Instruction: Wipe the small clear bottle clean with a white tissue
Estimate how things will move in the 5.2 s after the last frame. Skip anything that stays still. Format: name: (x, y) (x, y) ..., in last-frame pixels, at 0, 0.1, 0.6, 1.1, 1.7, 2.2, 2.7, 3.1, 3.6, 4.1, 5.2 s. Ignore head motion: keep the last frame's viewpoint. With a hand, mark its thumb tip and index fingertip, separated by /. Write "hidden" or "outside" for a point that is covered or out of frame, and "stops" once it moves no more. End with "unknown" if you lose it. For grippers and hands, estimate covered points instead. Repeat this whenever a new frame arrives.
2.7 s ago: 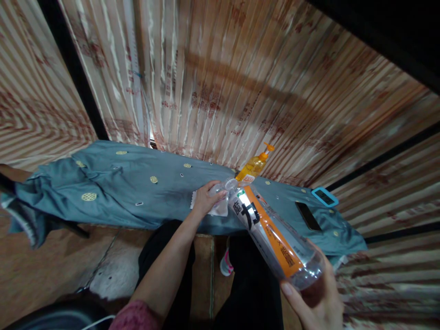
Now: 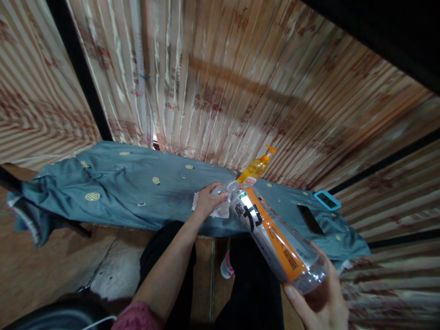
right hand: (283, 272)/(310, 245) (285, 271)/(310, 245) (284, 272)/(310, 246) (284, 274)/(311, 247) (282, 275)/(308, 247) (284, 277)/(310, 247) (284, 272)/(309, 245) (284, 271)/(309, 245) (284, 271)/(310, 246) (284, 273)/(310, 247) (282, 272)/(319, 245)

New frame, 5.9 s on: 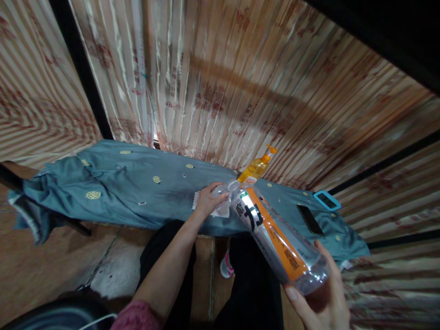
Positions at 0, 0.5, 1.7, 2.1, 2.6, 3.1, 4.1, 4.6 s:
left hand: (228, 194)/(224, 187) (227, 194)/(224, 187) (228, 193)/(224, 187) (227, 193)/(225, 187) (228, 193)/(224, 186) (227, 193)/(225, 187) (219, 183)/(224, 187) (221, 184)/(225, 187)

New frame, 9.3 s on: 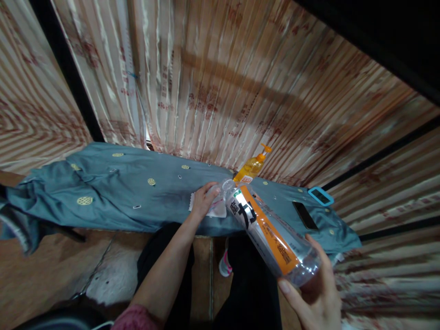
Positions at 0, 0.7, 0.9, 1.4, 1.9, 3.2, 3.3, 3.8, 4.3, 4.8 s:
left hand: (219, 189)/(219, 186) (222, 191)/(219, 186) (222, 191)/(219, 186) (222, 191)/(220, 186) (222, 192)/(220, 187) (212, 184)/(220, 187) stops

